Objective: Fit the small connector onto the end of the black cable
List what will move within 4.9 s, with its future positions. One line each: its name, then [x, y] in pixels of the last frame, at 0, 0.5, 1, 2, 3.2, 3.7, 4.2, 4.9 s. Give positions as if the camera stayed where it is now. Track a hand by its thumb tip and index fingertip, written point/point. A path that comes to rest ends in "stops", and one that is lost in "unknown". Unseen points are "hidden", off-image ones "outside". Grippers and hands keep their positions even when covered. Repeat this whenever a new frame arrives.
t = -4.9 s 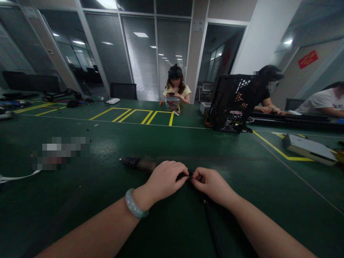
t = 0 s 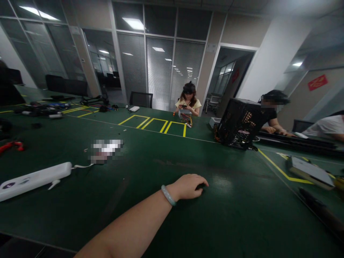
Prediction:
black electric screwdriver with cable: hidden hidden [256, 136] [170, 171] stops
small metal connector: hidden hidden hidden hidden [197, 194] [197, 194] [197, 194] [201, 180]
left hand: [203, 192]/[209, 186] [203, 192]/[210, 187] [205, 190]/[209, 192] [208, 197]/[213, 200] [198, 179]/[201, 173] [195, 182]/[198, 177] [195, 180]/[197, 179] [198, 179]/[198, 177]

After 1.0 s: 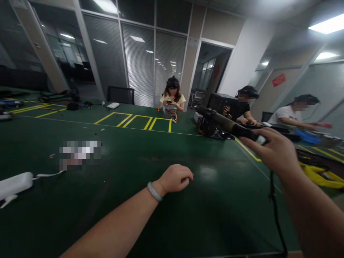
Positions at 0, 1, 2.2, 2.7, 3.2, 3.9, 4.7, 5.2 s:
black electric screwdriver with cable: [230, 126] [156, 167] [157, 166] [155, 166] [154, 166] [156, 166] stops
small metal connector: hidden hidden [182, 185] [182, 185] [182, 185] [186, 171] stops
left hand: [189, 179]/[193, 180] [191, 185]/[196, 187] [183, 170]/[186, 165] [180, 173]/[184, 168] [180, 172]/[182, 171] [183, 170]/[183, 168] stops
right hand: [244, 139]/[249, 134] [171, 171]/[167, 163] unknown

